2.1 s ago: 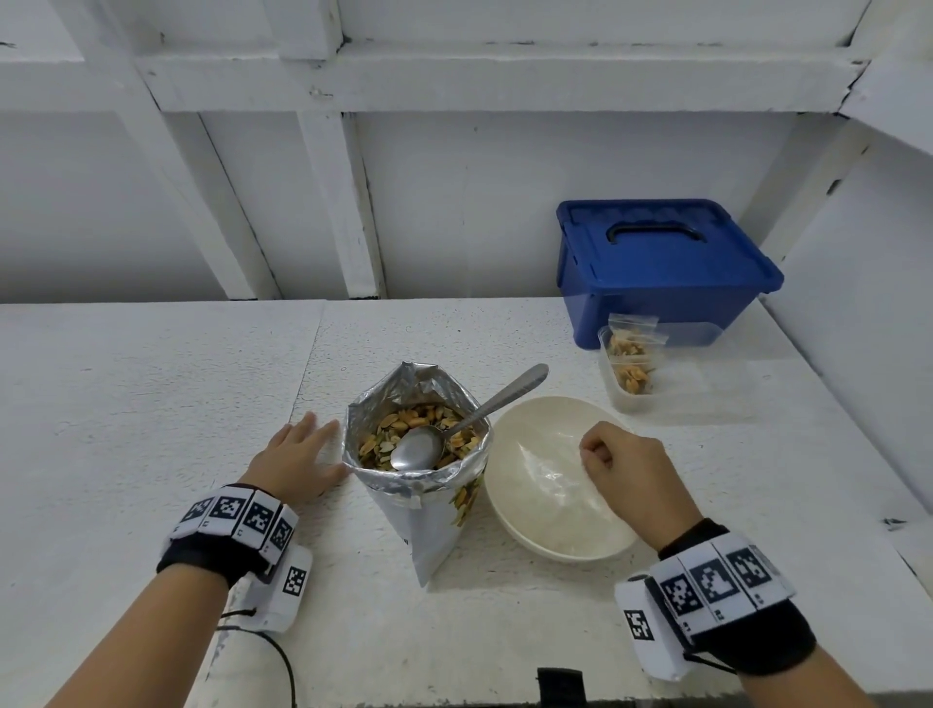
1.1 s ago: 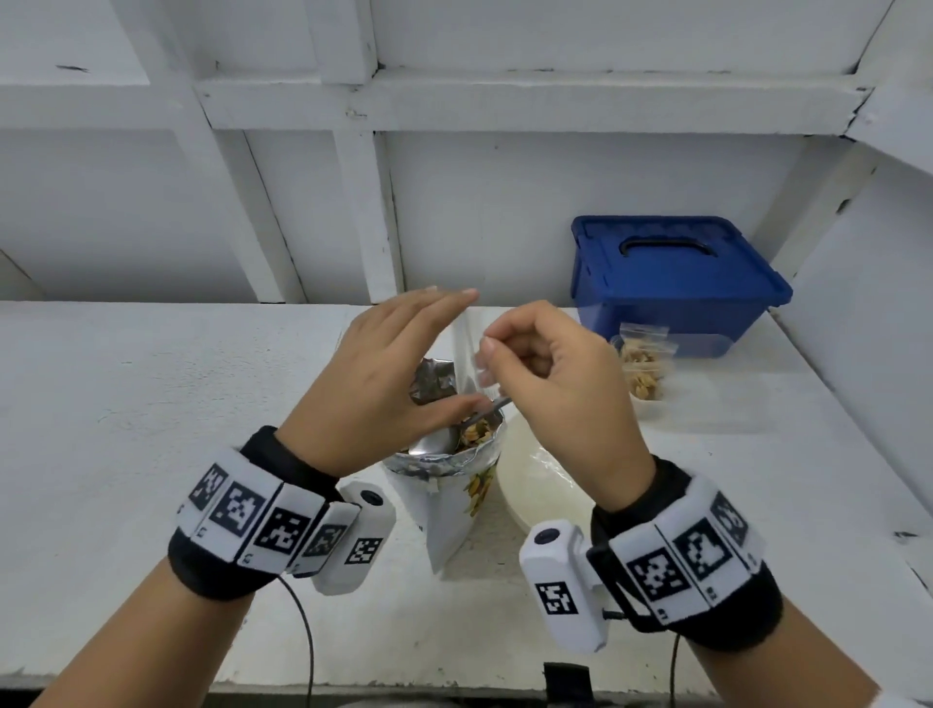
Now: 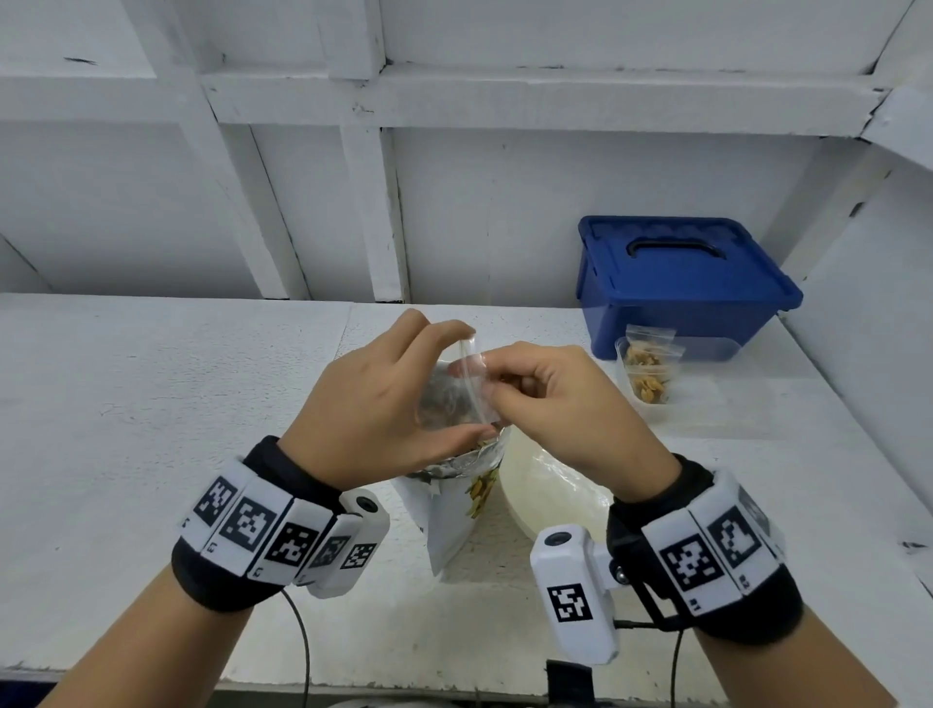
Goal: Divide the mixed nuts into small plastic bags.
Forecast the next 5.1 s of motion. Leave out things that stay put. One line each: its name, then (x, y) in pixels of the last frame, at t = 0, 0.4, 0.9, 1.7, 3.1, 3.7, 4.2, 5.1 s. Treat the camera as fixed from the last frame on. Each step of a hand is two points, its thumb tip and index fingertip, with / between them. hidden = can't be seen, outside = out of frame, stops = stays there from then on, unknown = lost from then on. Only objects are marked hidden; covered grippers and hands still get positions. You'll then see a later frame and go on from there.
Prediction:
metal spoon: (485, 416) (485, 416) (483, 419) (462, 427) (493, 356) (509, 362) (458, 426) (546, 372)
small clear zip bag: (455, 388) (420, 386) (368, 395) (366, 391) (416, 398) (372, 391) (375, 394) (378, 403)
left hand: (503, 429)/(470, 335) (460, 414)/(439, 357) (405, 405)/(398, 373) (402, 403)/(398, 372) (445, 427)/(432, 370) (422, 405)/(391, 355) (408, 411)/(399, 362) (406, 432)/(410, 370)
right hand: (479, 380)/(440, 368) (487, 367)/(458, 347) (521, 374)/(520, 364) (476, 384)/(467, 409) (540, 292)/(516, 317) (545, 313)/(525, 325) (468, 395)/(460, 414) (620, 325)/(593, 342)

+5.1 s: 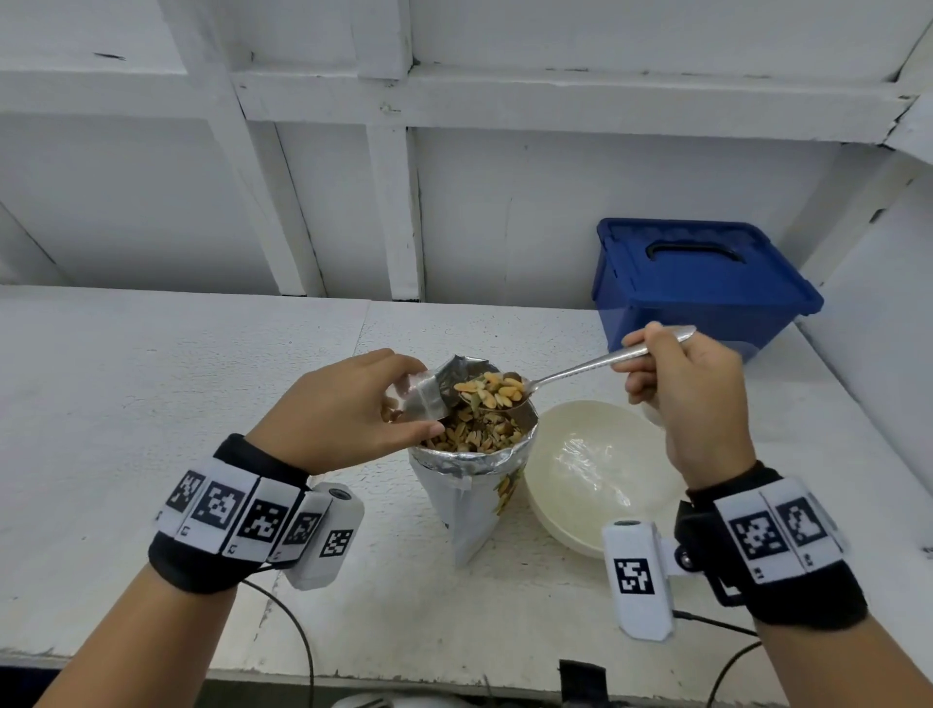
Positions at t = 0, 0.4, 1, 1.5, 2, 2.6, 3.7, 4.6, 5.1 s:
metal spoon: (574, 371) (544, 349) (533, 371) (502, 419) (516, 415) (551, 387) (566, 368) (511, 331) (554, 345)
small clear zip bag: (414, 399) (446, 391) (399, 381) (407, 381) (411, 380) (405, 387) (423, 398) (434, 381) (393, 379)
left hand: (445, 426)/(441, 367) (480, 420)/(471, 358) (439, 393)/(429, 356) (444, 397)/(433, 367) (445, 396)/(437, 371) (451, 403)/(437, 355) (455, 426)/(446, 370) (481, 405)/(460, 354) (422, 366)/(411, 337)
right hand: (653, 325)/(626, 342) (608, 288)/(581, 311) (570, 342)/(550, 342) (526, 391)/(513, 408) (554, 367)/(533, 391) (616, 336)/(589, 356) (644, 324)/(613, 341) (559, 263)/(534, 289) (612, 288)/(594, 297)

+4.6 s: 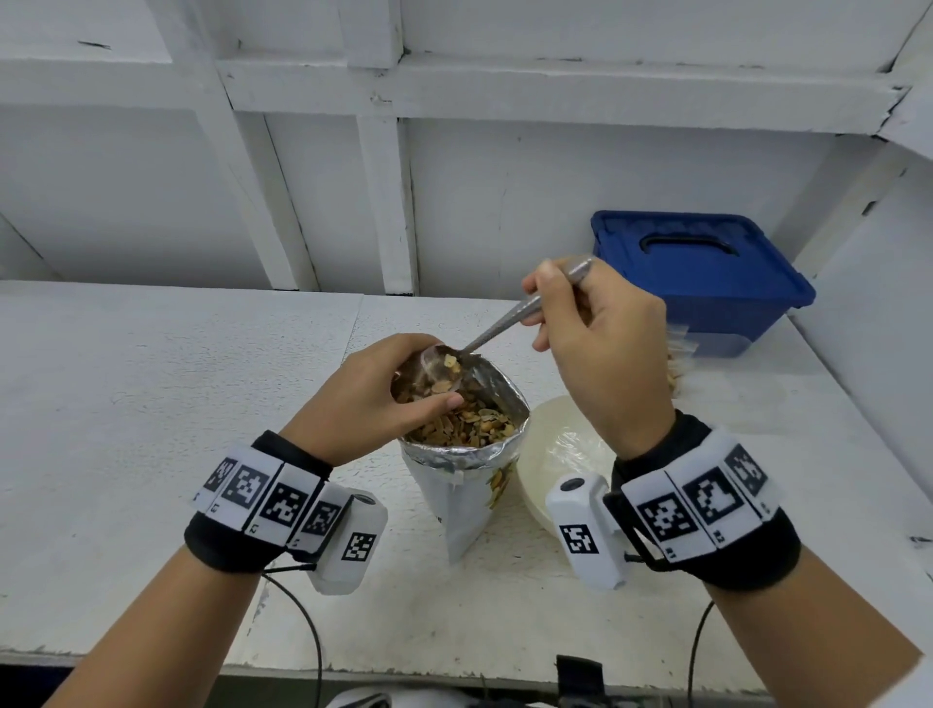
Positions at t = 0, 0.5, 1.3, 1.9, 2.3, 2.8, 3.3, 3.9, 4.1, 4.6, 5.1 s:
metal spoon: (501, 324) (545, 338) (505, 411) stops
small clear zip bag: (424, 375) (381, 374) (429, 347) (462, 369) (696, 303) (717, 340) (697, 343) stops
small clear zip bag: hidden hidden hidden hidden hidden hidden hidden (576, 457) (575, 462) (584, 470) (660, 256)
left hand: (472, 399)/(451, 348) (412, 360)/(401, 331) (462, 326)/(420, 309) (432, 315)/(434, 326) (359, 415)/(351, 397) (373, 450)/(348, 410) (370, 452)/(349, 409) (373, 449)/(351, 410) (373, 447)/(352, 409) (374, 446)/(350, 422) (371, 357)/(369, 332)
right hand: (549, 255)/(524, 282) (602, 280)/(585, 290) (421, 383)/(450, 361) (488, 326)/(477, 322) (728, 284)/(716, 277) (742, 334)/(737, 332) (713, 339)/(739, 335) (570, 481)/(577, 432) (571, 484)/(578, 428) (598, 434)/(594, 448) (714, 279)/(692, 300)

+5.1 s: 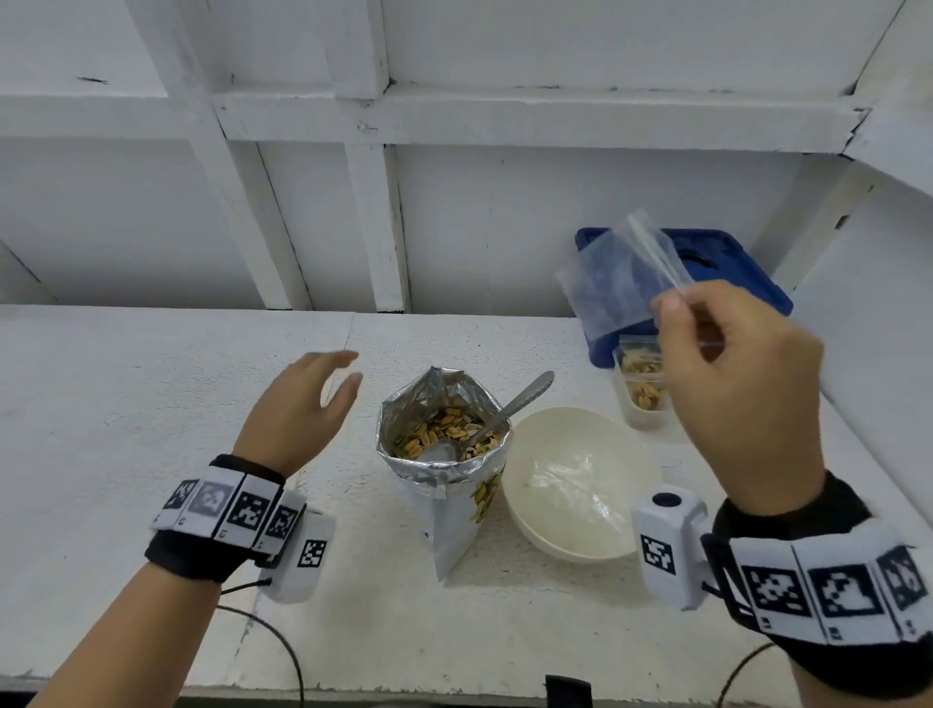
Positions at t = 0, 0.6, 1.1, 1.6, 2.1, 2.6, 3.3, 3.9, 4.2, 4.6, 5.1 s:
small clear zip bag: (624, 276) (456, 354) (440, 384) (444, 395) (441, 400) (450, 407) (446, 409) (447, 407) (449, 408) (443, 406) (389, 408)
left hand: (358, 375)/(357, 350) (426, 364)/(430, 374) (477, 413)/(456, 306) (478, 419)/(466, 323) (489, 443)/(452, 323) (495, 447)/(468, 358) (488, 452)/(466, 362) (487, 449)/(466, 362) (490, 449)/(470, 368) (486, 434)/(467, 377) (416, 427)/(412, 394)
right hand: (674, 297)/(656, 317) (464, 354)/(460, 366) (454, 364)/(445, 397) (468, 362)/(440, 372) (450, 390)/(455, 391) (459, 392)/(455, 397) (471, 393)/(464, 371) (466, 393)/(448, 398) (454, 394)/(463, 407) (473, 391)/(464, 380) (546, 355)/(573, 320)

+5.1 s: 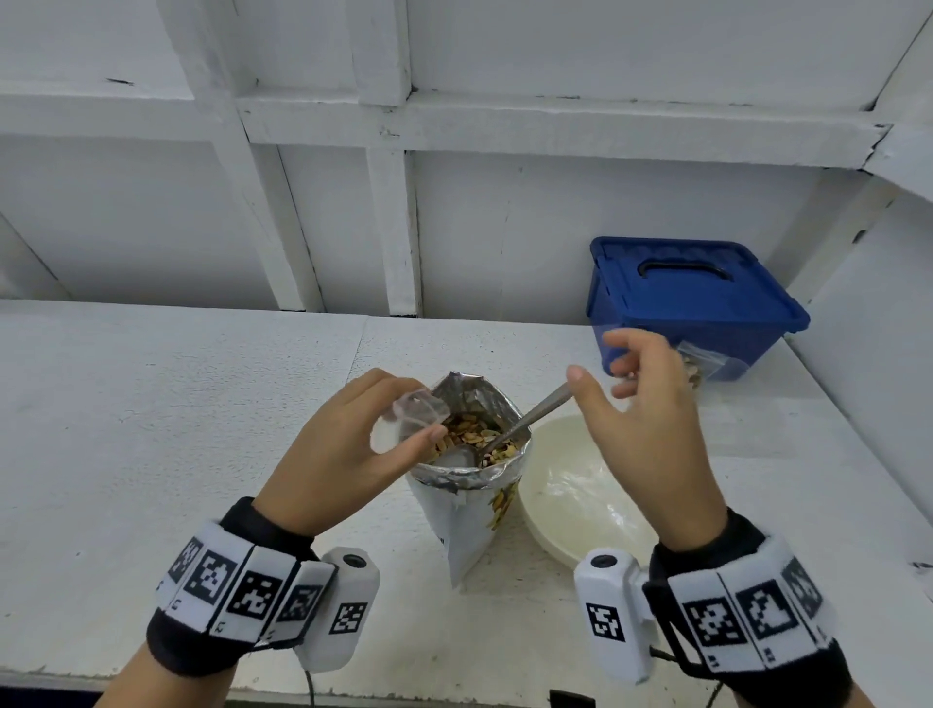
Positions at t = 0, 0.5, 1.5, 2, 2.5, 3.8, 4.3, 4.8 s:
metal spoon: (513, 429) (505, 411) (527, 414) (552, 382) (506, 368) (500, 434) (537, 410) (550, 376)
small clear zip bag: (414, 413) (394, 424) (388, 421) (426, 414) (445, 412) (406, 409) (396, 402) (431, 404)
left hand: (441, 433)/(435, 400) (426, 439)/(424, 405) (425, 448)/(420, 390) (459, 448)/(447, 389) (482, 438)/(464, 381) (444, 421)/(433, 386) (439, 415)/(422, 374) (469, 437)/(452, 373)
right hand: (572, 364)/(599, 329) (531, 375)/(521, 384) (588, 369)/(563, 391) (616, 342)/(591, 358) (546, 313)/(524, 338) (530, 390)/(511, 415) (603, 365)/(578, 387) (618, 329)/(593, 349)

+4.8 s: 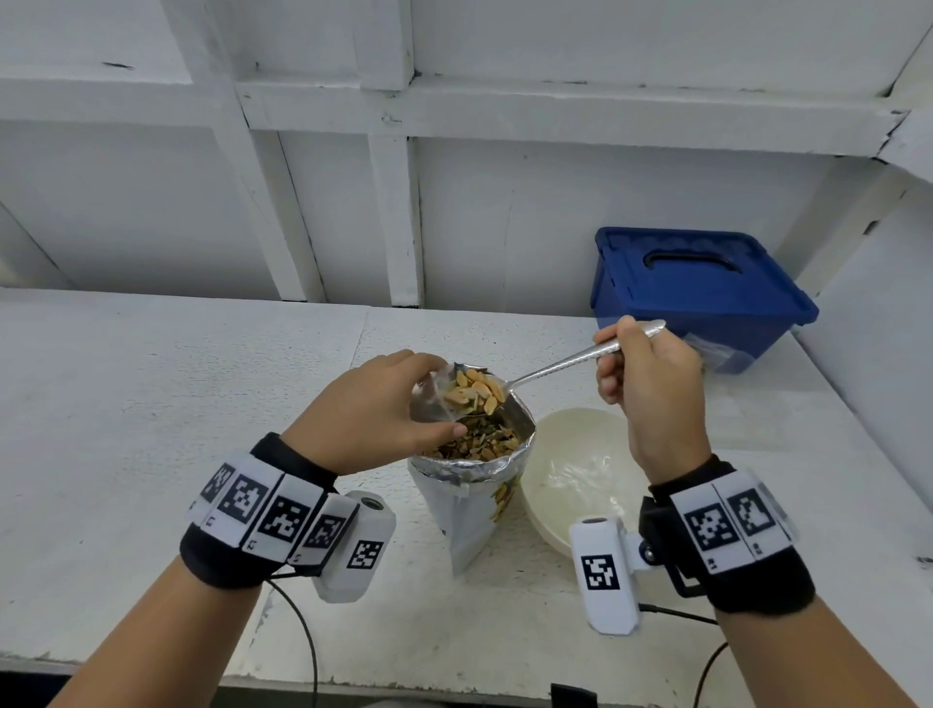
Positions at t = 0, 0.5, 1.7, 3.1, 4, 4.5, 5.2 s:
metal spoon: (554, 366) (518, 344) (516, 427) (513, 349) (507, 424) (477, 432) (477, 432)
small clear zip bag: (433, 394) (441, 393) (410, 398) (442, 393) (403, 365) (452, 356) (481, 382)
left hand: (472, 428)/(454, 363) (484, 415)/(457, 359) (449, 410)/(433, 372) (481, 418)/(464, 367) (436, 360)/(415, 334) (490, 348)/(447, 324) (464, 335)/(463, 348)
right hand: (624, 319)/(598, 339) (569, 287)/(537, 302) (546, 378)/(527, 404) (559, 291)/(534, 308) (531, 397)/(542, 407) (454, 411)/(482, 386) (513, 341)/(505, 341)

